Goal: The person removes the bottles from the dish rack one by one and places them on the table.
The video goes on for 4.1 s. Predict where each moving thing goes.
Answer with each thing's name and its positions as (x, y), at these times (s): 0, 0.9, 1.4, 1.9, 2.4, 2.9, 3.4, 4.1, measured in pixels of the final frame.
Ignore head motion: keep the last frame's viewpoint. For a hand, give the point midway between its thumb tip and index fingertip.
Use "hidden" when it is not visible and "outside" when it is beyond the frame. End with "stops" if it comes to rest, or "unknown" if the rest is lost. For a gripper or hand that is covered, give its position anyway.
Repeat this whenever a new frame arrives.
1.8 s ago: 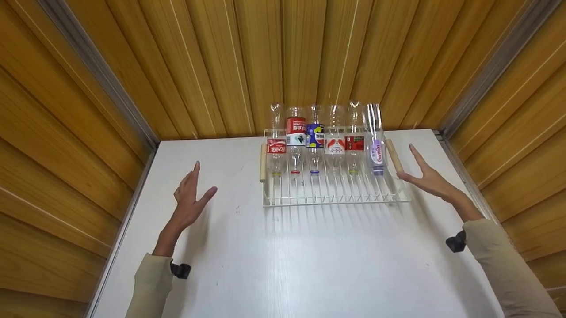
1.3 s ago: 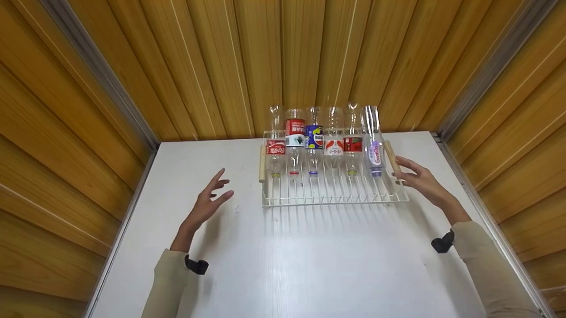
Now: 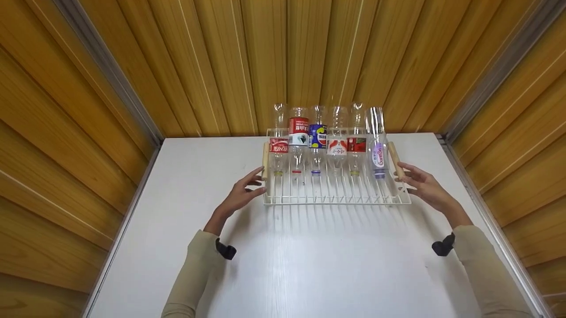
clear bottle with purple label: (378, 145) (378, 145) (378, 145) (377, 144) (377, 139) (380, 129) (382, 123) (365, 132)
right hand: (404, 173) (403, 154) (388, 146) (385, 148) (385, 143) (387, 137) (390, 130) (375, 139)

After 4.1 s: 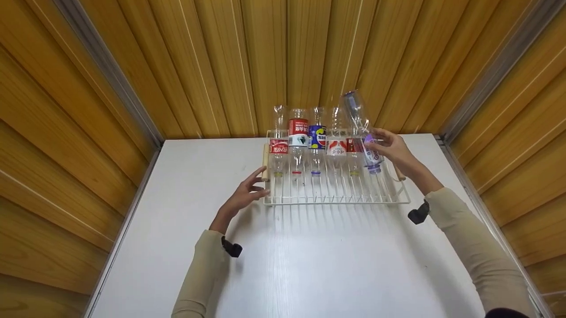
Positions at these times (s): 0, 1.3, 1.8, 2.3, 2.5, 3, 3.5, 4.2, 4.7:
clear bottle with purple label: (363, 133) (345, 140) (327, 156) (325, 171) (325, 174) (320, 182) (319, 191) (306, 190) (279, 183)
left hand: (272, 182) (271, 181) (272, 181) (269, 177) (272, 175) (292, 190) (299, 198) (287, 200) (266, 196)
right hand: (374, 139) (356, 153) (354, 166) (354, 169) (353, 171) (347, 180) (343, 188) (364, 175) (397, 166)

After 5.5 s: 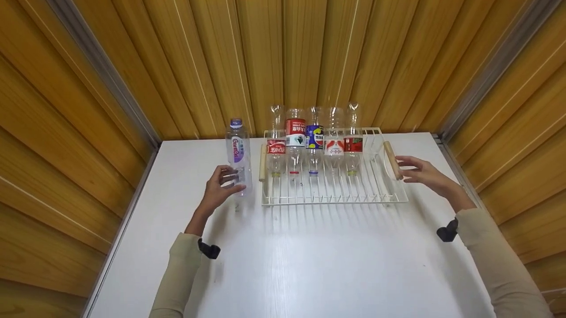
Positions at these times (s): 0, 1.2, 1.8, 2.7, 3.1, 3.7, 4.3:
clear bottle with purple label: (239, 159) (248, 152) (249, 149) stops
left hand: (244, 181) (255, 168) (255, 167) (258, 174) (268, 185) stops
right hand: (402, 168) (401, 171) (401, 172) (400, 171) (403, 167) (386, 152) (369, 155)

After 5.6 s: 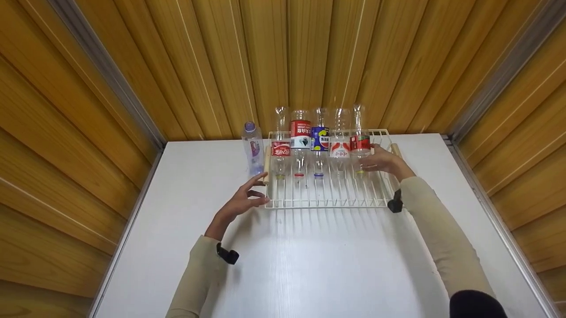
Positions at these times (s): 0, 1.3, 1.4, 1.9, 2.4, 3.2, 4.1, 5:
clear bottle with red label and yellow neck ring: (360, 140) (371, 135) (371, 133) (353, 134) (323, 171) (325, 178) (320, 190) (295, 172)
left hand: (273, 189) (273, 189) (272, 189) (272, 189) (272, 188) (277, 179) (297, 202) (279, 190)
right hand: (369, 156) (377, 148) (378, 147) (370, 152) (352, 168) (355, 179) (352, 181) (394, 163)

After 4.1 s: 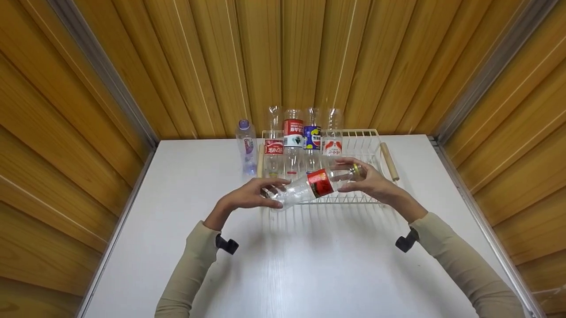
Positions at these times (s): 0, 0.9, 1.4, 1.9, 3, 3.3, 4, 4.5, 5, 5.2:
clear bottle with red label and yellow neck ring: (312, 185) (288, 168) (256, 149) (231, 155) (231, 160) (230, 155) stops
left hand: (290, 197) (273, 187) (255, 177) (247, 178) (239, 175) (238, 171) (230, 175) (260, 183) (266, 183) (266, 183)
right hand: (343, 178) (383, 161) (399, 166) (401, 167) (398, 174) stops

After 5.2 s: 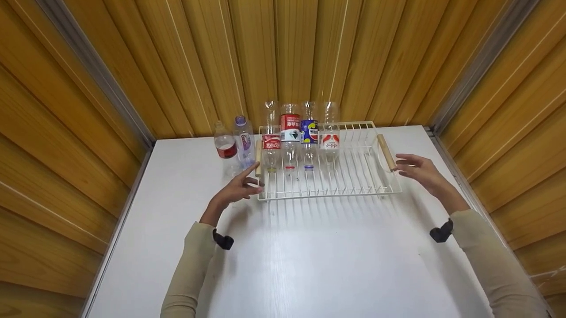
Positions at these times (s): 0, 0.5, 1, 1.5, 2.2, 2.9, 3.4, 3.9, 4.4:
clear bottle with white and red label: (329, 138) (329, 138) (329, 138) (329, 138) (329, 137) (344, 132) (358, 131) (346, 133) (325, 143)
right hand: (401, 164) (387, 148) (359, 142) (343, 146) (338, 148) (350, 145) (366, 147) (363, 149) (352, 158)

